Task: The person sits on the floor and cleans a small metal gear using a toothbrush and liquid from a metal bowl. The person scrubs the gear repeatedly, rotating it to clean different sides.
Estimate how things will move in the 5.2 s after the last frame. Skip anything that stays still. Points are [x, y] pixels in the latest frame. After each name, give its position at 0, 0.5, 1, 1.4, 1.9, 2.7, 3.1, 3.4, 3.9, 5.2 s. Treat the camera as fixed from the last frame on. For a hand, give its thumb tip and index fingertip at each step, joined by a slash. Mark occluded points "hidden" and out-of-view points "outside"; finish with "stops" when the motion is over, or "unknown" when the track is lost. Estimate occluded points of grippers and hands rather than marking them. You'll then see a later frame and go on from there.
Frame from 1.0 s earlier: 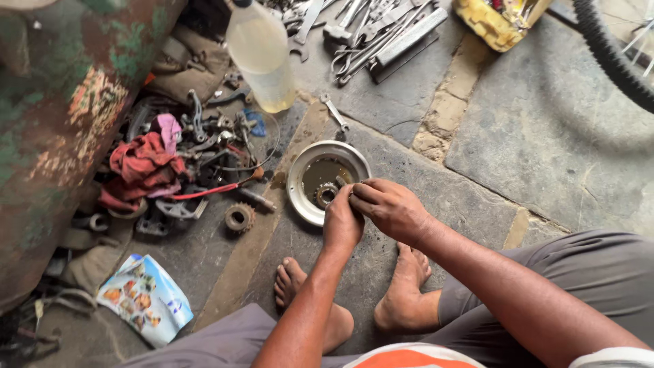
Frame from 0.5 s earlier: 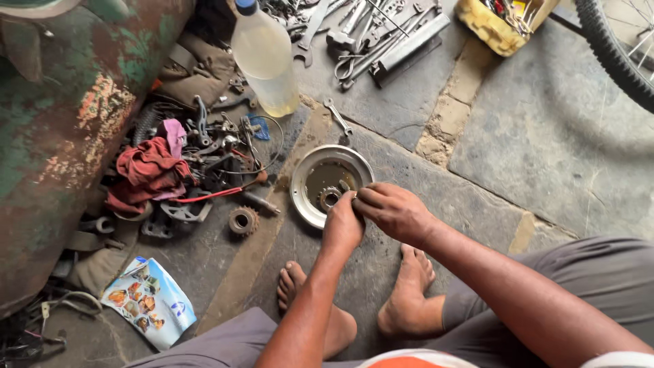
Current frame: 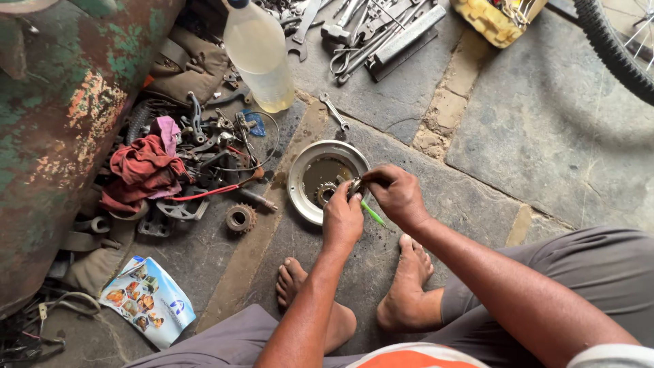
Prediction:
small metal gear: [355, 188] [355, 183] [350, 190] [347, 189] [338, 185] [346, 190] [342, 186] [350, 194] stops
left hand: [357, 194]/[354, 181] [355, 190]/[351, 178] [356, 194]/[351, 180] [352, 192]/[352, 179] [336, 183]/[333, 175] [339, 183]/[343, 179] [336, 183]/[336, 177] [345, 187]/[350, 182] [343, 189]/[348, 183] [340, 186]/[340, 182]
right hand: [364, 186]/[362, 179] [368, 179]/[365, 172] [359, 192]/[357, 179] [361, 201]/[353, 191] [373, 179]/[370, 171] [361, 182]/[361, 177] [358, 186]/[359, 182] [358, 179]/[357, 176] [357, 182]/[358, 179] [360, 184]/[363, 184]

